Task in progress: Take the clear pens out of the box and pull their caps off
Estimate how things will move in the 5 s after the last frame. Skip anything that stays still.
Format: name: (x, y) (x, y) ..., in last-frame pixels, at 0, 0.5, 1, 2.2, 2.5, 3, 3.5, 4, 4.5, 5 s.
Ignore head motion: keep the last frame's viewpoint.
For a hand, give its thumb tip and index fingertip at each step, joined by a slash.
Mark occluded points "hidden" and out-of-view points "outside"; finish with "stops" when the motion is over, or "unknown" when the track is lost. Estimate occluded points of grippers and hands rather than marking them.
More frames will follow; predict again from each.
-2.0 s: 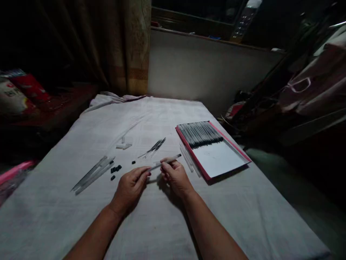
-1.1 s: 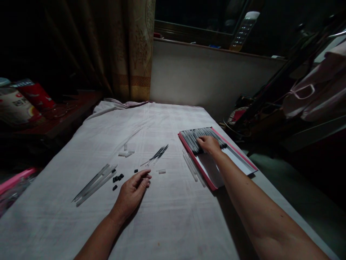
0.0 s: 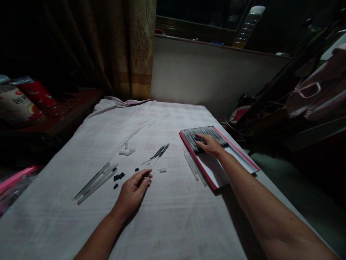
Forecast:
clear pen barrel: hidden hidden hidden (123, 166) (149, 176) (154, 177) (123, 154) (120, 163) (149, 175) (153, 178)
thin black ink refill: hidden hidden hidden (169, 153) (180, 160) (178, 161) (124, 159) hidden hidden hidden
small black end plug: (137, 170) (137, 170) (137, 170) (137, 170) (137, 170) (137, 170) (136, 170) (136, 171) (172, 171) (166, 174)
left hand: (149, 178)/(151, 171) (149, 178)/(151, 171) (145, 178)/(149, 173) (122, 169)/(124, 170) (149, 185)/(146, 175) (149, 187)/(152, 179) (130, 171)/(132, 170) (121, 168)/(122, 162) (142, 180)/(147, 175) (147, 183)/(151, 177)
right hand: (196, 142)/(194, 135) (196, 143)/(195, 137) (164, 154)/(160, 151) (166, 156)/(167, 151) (176, 162)/(189, 147) (174, 163)/(188, 146) (164, 168)/(160, 163) (137, 171)/(136, 170) (170, 167)/(170, 170) (165, 173)/(165, 172)

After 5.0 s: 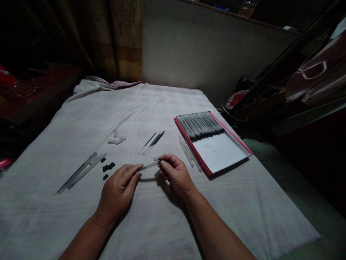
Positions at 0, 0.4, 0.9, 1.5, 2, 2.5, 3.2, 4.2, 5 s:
clear pen barrel: (145, 168) (144, 168) (146, 171) (145, 169) (144, 169) (145, 169) (145, 169) (176, 150) (156, 165)
clear pen cap: (156, 158) (156, 158) (156, 158) (156, 158) (156, 158) (156, 158) (156, 158) hidden (131, 162)
left hand: (139, 174)/(143, 166) (139, 174)/(144, 167) (140, 176)/(145, 169) (139, 175)/(143, 169) (139, 174)/(142, 169) (139, 174)/(142, 169) (139, 175)/(143, 170) (156, 162)/(158, 157) (133, 162)/(131, 158)
right hand: (158, 162)/(158, 160) (159, 164)/(158, 162) (159, 163)/(162, 173) (159, 165)/(157, 164) (158, 166)/(159, 166) (158, 167)/(159, 165) (158, 167)/(158, 166) (182, 151)/(181, 152) (163, 167)/(160, 168)

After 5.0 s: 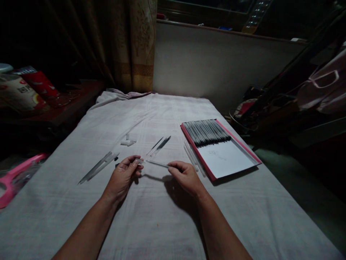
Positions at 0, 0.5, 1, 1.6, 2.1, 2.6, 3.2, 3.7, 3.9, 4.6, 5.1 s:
clear pen barrel: (161, 165) (157, 166) (158, 171) (156, 170) (195, 138) (209, 130) hidden hidden hidden hidden hidden
clear pen barrel: hidden hidden hidden hidden hidden hidden hidden hidden (104, 165) (95, 153) (119, 156)
left hand: (141, 161)/(139, 158) (144, 161)/(141, 160) (149, 166)/(146, 166) (150, 166)/(146, 166) (141, 159)/(141, 156) (143, 162)/(143, 158) (140, 159)/(140, 161) (108, 159)/(108, 160) (112, 163)/(110, 162) (96, 149)/(96, 147) (114, 153)/(122, 155)
right hand: (168, 168)/(165, 169) (164, 169)/(163, 172) (163, 174)/(158, 180) (162, 173)/(158, 179) (193, 138)/(191, 136) (206, 130)/(206, 128) (179, 133)/(175, 132) (145, 153)/(142, 152) (151, 159)/(147, 158) (151, 169)/(147, 169) (157, 163)/(152, 161)

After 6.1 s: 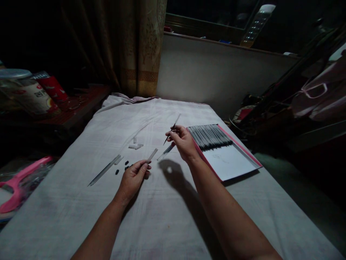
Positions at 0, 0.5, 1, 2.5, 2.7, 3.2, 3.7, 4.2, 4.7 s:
clear pen barrel: (149, 160) (152, 159) (126, 151) (154, 162) (119, 150) (121, 150) (160, 169) (163, 170) (163, 171)
thin black ink refill: (172, 129) (170, 140) hidden hidden hidden hidden hidden hidden hidden
small black end plug: hidden hidden hidden hidden hidden (138, 166) (181, 164) (177, 166) (177, 166)
left hand: (150, 164)/(150, 163) (152, 164)/(150, 164) (130, 157)/(131, 156) (148, 167)/(150, 162) (122, 156)/(123, 152) (121, 156)/(122, 151) (157, 174)/(161, 168) stops
right hand: (168, 132)/(168, 130) (162, 144)/(163, 142) (153, 143)/(147, 141) (171, 166)/(168, 163) (154, 168)/(151, 164) (138, 169)/(137, 168) (179, 165)/(179, 165) (177, 167)/(175, 165) (176, 167)/(175, 165)

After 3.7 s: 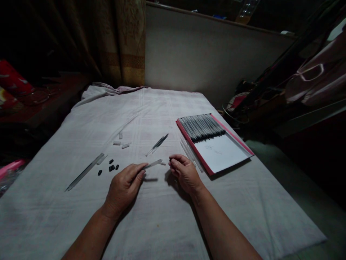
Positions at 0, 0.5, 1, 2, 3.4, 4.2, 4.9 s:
clear pen barrel: (148, 166) (151, 167) (151, 168) (152, 170) (152, 169) (155, 169) (184, 140)
clear pen cap: (162, 163) (162, 163) (162, 163) (162, 163) (162, 163) (162, 163) (147, 160)
small black end plug: (171, 160) (166, 162) (166, 162) (166, 169) (165, 166) (163, 168) hidden
left hand: (144, 172)/(149, 165) (147, 173)/(151, 166) (147, 173)/(151, 167) (147, 175)/(151, 168) (147, 175)/(150, 169) (150, 174)/(153, 167) (158, 163)/(159, 163)
right hand: (168, 161)/(168, 161) (165, 164)/(164, 161) (165, 163)/(164, 161) (165, 165)/(166, 174) (166, 167)/(165, 167) (165, 166)/(164, 167) (190, 150)/(185, 144)

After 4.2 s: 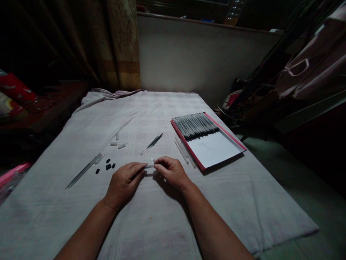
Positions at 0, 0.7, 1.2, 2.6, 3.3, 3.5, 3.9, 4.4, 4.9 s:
clear pen barrel: (147, 166) (174, 138) (151, 158) (146, 164) (200, 125) (197, 126) hidden hidden hidden
clear pen cap: (153, 160) (139, 158) (129, 156) (131, 160) hidden hidden hidden hidden hidden
clear pen barrel: hidden hidden hidden hidden hidden hidden hidden (173, 154) (148, 167)
left hand: (143, 171)/(146, 165) (152, 161)/(153, 161) (129, 157)/(129, 154) (136, 158)/(135, 159) (128, 154)/(131, 161) (126, 154)/(130, 161) (129, 155)/(129, 156) (130, 157)/(131, 157) (146, 171)/(149, 167)
right hand: (156, 164)/(156, 164) (180, 147)/(177, 142) (160, 161)/(155, 160) (153, 168)/(147, 171) (198, 122)/(194, 124) (196, 124)/(195, 126) (173, 137)/(171, 136) (179, 158)/(179, 157) (153, 168)/(151, 166)

